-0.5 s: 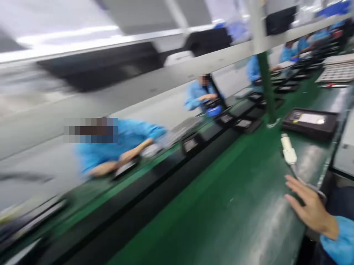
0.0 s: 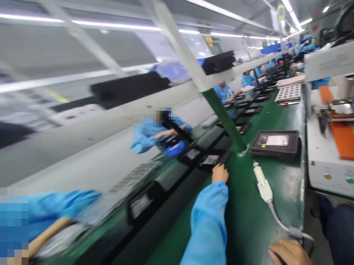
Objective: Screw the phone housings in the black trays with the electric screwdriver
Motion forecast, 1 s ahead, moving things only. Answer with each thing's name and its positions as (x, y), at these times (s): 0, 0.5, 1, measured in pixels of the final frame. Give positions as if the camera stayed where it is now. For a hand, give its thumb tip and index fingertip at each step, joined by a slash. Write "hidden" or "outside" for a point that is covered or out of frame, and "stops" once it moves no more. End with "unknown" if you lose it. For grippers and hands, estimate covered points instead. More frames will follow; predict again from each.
black foam tray: (221, 159) (218, 173) (252, 246)
phone housing with white battery: (217, 158) (211, 172) (242, 239)

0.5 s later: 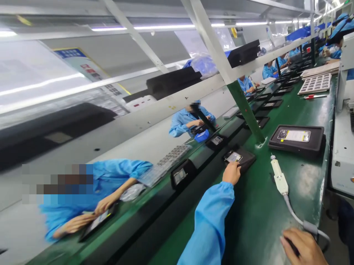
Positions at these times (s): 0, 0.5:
black foam tray: (239, 159) (267, 227)
phone housing with white battery: (233, 157) (258, 218)
left hand: (240, 165)/(240, 164) outside

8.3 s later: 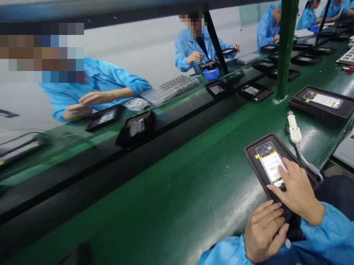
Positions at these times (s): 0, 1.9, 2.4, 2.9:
phone housing with white battery: (251, 91) (251, 91) (251, 91) (259, 89)

